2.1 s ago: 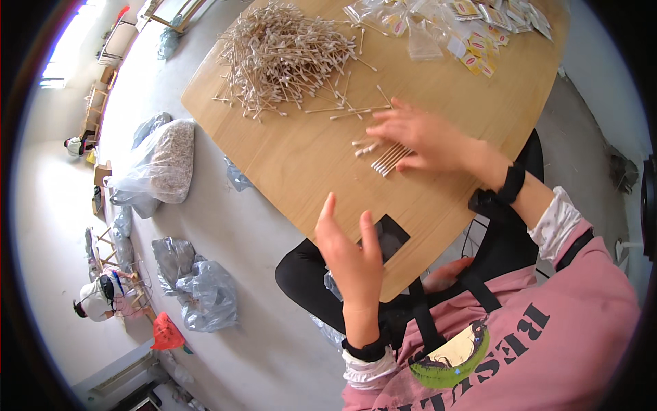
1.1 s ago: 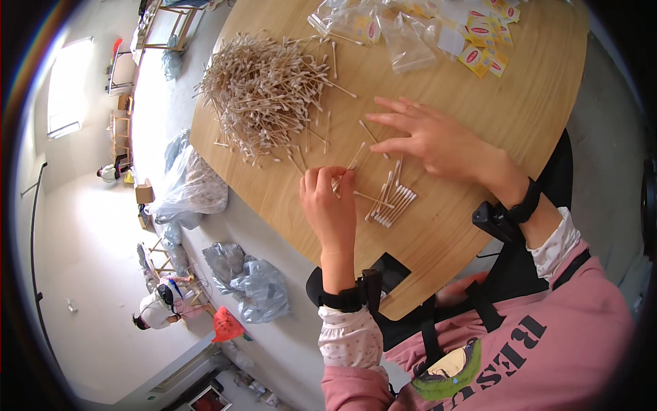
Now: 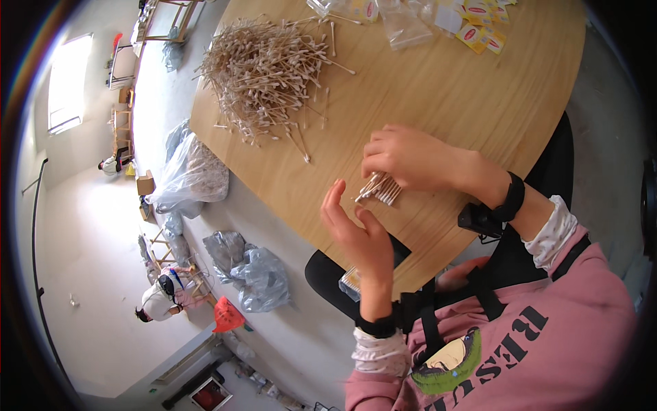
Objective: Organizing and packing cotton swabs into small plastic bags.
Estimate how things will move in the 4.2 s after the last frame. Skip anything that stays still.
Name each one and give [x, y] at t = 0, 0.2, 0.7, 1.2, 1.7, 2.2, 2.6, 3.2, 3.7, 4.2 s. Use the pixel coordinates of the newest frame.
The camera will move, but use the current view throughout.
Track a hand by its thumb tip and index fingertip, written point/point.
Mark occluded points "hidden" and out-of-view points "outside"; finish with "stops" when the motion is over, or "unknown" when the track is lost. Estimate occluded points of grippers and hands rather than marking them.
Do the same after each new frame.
row of cotton swabs: [384, 189] [394, 174] [383, 154] [398, 180] [400, 183] [401, 182] [398, 180] [397, 187] [409, 201] [403, 193]
left hand: [365, 200]/[347, 180] [419, 192]/[365, 177] [424, 156]/[353, 139] [447, 188]/[376, 166] [350, 232]/[327, 204] [341, 223]/[333, 183] [342, 220]/[334, 180] [346, 221]/[338, 180] [431, 214]/[363, 194] [453, 205]/[380, 179]
right hand: [388, 171]/[374, 170] [392, 149]/[377, 143] [405, 121]/[396, 118] [405, 119]/[395, 116] [406, 141]/[401, 143] [407, 150]/[397, 154] [421, 137]/[397, 120] [406, 157]/[382, 137] [453, 154]/[414, 128] [448, 160]/[412, 136]

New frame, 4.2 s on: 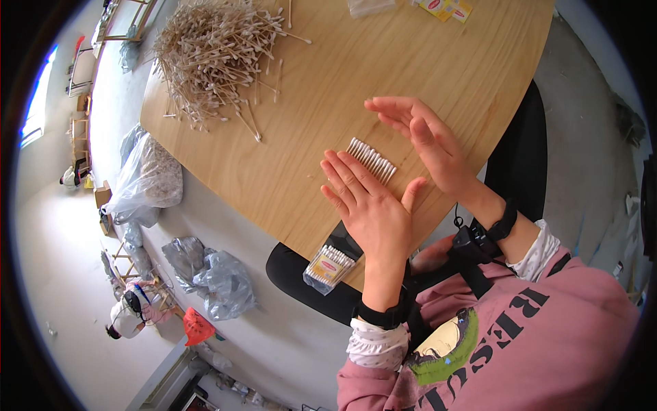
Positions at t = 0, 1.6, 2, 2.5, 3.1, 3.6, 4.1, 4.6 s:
row of cotton swabs: [368, 166] hidden [393, 201] [392, 194] [392, 194] [370, 178] [363, 190] [362, 192]
left hand: [422, 178]/[340, 154] [438, 197]/[366, 175] [435, 208]/[367, 189] [424, 197]/[369, 181] [449, 202]/[370, 182] [421, 186]/[344, 168] [318, 240]/[298, 203] [309, 231]/[295, 185]
right hand: [420, 118]/[375, 102] [363, 176]/[334, 159] [341, 159]/[319, 151] [317, 160]/[318, 154] [405, 124]/[414, 116] [475, 220]/[483, 214] [410, 148]/[384, 113] [374, 162]/[341, 124]

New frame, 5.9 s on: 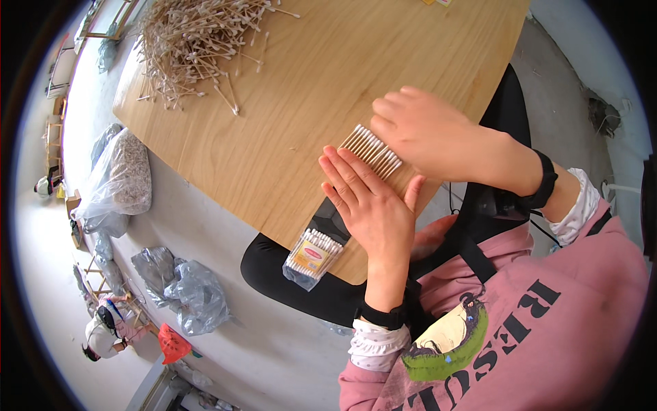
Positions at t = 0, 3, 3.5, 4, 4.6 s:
row of cotton swabs: [369, 156] [359, 171] [359, 171] [359, 171] [357, 163]
left hand: [420, 173]/[339, 150] [366, 199]/[310, 180] [360, 204]/[307, 182] [341, 209]/[291, 186] [324, 192]/[286, 166]

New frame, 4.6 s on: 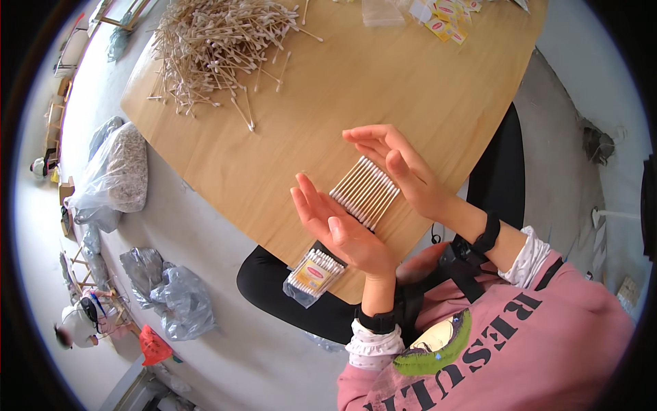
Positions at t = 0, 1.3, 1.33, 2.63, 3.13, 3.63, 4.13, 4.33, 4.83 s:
left hand: [332, 217]/[293, 188] [336, 219]/[296, 188] [339, 219]/[298, 188] [406, 199]/[331, 169] [410, 204]/[337, 175] unknown
right hand: [396, 153]/[356, 134] [400, 166]/[355, 144] [403, 166]/[357, 143] [423, 150]/[413, 138] [544, 308]/[551, 308] [388, 176]/[389, 169] [392, 165]/[395, 158] [446, 134]/[447, 126] [529, 120]/[527, 116]

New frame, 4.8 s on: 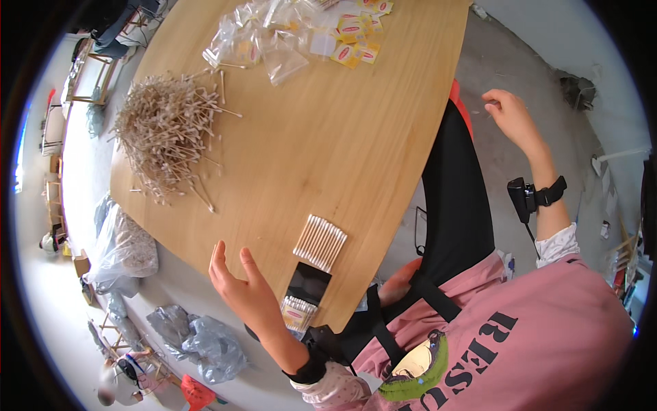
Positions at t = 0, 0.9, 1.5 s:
wooden cotton swab: [202, 198] [283, 218] [298, 233]
left hand: [243, 253]/[219, 245] [278, 235]/[275, 236] [281, 283]/[259, 254]
right hand: [487, 106]/[484, 101] [342, 187]/[329, 182] [322, 211]/[296, 190]

